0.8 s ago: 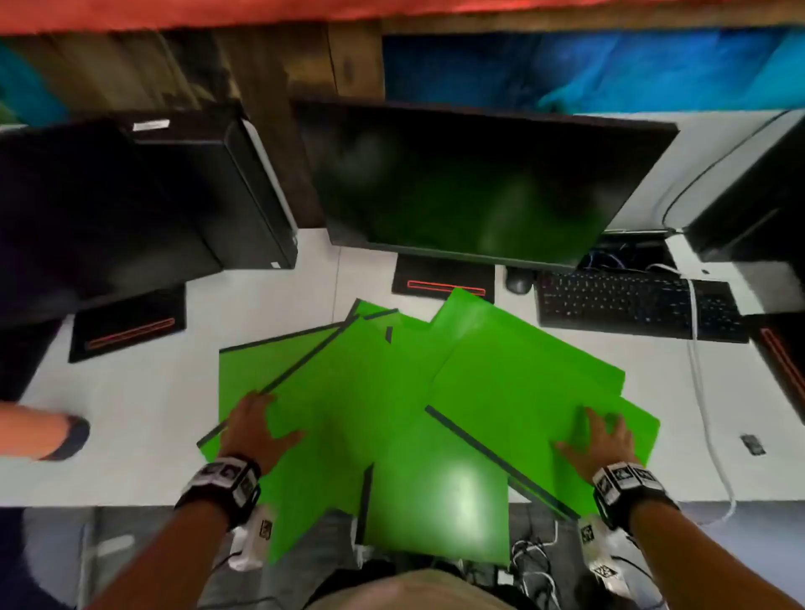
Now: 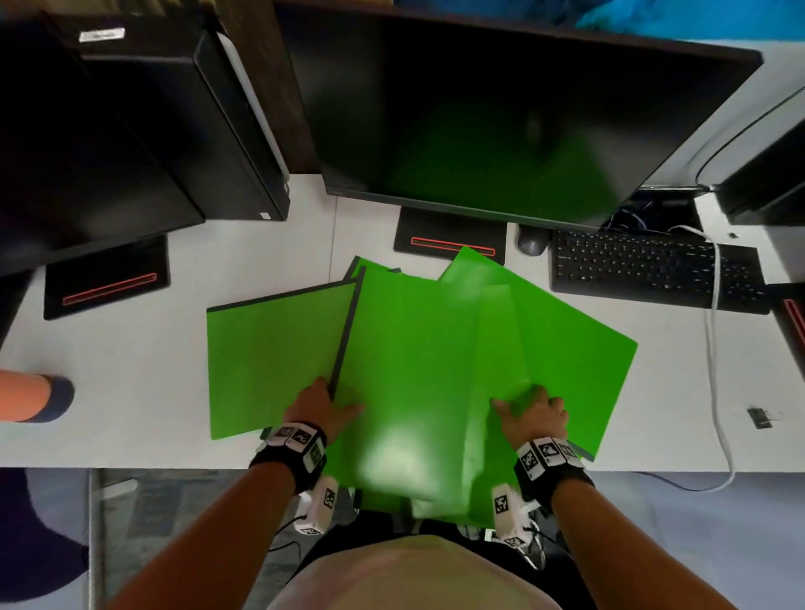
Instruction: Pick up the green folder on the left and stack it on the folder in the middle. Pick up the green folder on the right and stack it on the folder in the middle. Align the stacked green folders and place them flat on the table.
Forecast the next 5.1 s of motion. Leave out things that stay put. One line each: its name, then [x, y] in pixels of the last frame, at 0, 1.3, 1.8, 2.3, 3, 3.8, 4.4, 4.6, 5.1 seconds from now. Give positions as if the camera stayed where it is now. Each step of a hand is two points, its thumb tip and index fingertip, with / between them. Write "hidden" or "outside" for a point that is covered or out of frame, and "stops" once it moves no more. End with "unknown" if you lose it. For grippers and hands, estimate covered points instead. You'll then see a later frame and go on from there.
light green folder with dark spine: [279, 358] [279, 358] [304, 352] [306, 351] [322, 413] [410, 381] [396, 348] [381, 325] [301, 334]
green folder with dark spine: [405, 387] [469, 315] [484, 396] [465, 401] [456, 400] hidden hidden hidden hidden
bright green folder with dark spine: [553, 350] [553, 350] [553, 350] [553, 350] [553, 350] [553, 350] [553, 350] [553, 350] [537, 346]
left hand: [365, 406]/[326, 389] [390, 356]/[364, 325] [347, 351]/[327, 305] [336, 353]/[313, 294] [328, 359]/[301, 344] [347, 347]/[330, 345] [341, 352]/[316, 323] [327, 344]/[311, 323] [267, 360]/[254, 361]
right hand: [495, 402]/[540, 391] [498, 358]/[509, 346] [519, 399]/[526, 392] [499, 410]/[505, 401] [491, 411]/[502, 401] [482, 344]/[490, 340] [457, 355]/[466, 330] [453, 352]/[473, 328] [513, 337]/[556, 295]

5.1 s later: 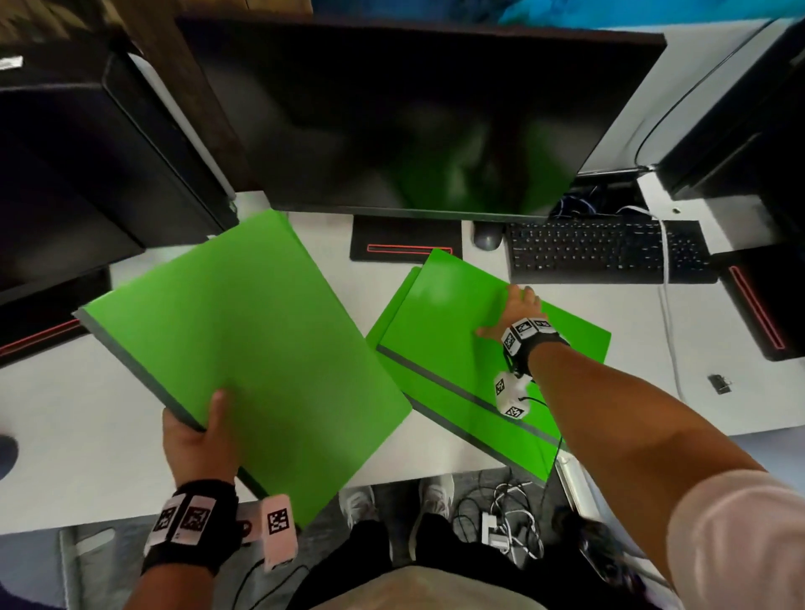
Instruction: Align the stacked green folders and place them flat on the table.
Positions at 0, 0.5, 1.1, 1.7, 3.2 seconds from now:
light green folder with dark spine: [252, 358] [239, 356] [242, 364] [271, 332] hidden
bright green folder with dark spine: [491, 342] [476, 369] [459, 385] [458, 276] [396, 312]
left hand: [219, 390]/[206, 393] [211, 385]/[198, 388] [203, 390]/[188, 390] [233, 363]/[220, 352] [305, 347]/[308, 331]
right hand: [477, 334]/[515, 287] [448, 352]/[492, 305] [457, 351]/[497, 318] [507, 289]/[510, 280] [463, 316]/[476, 294]

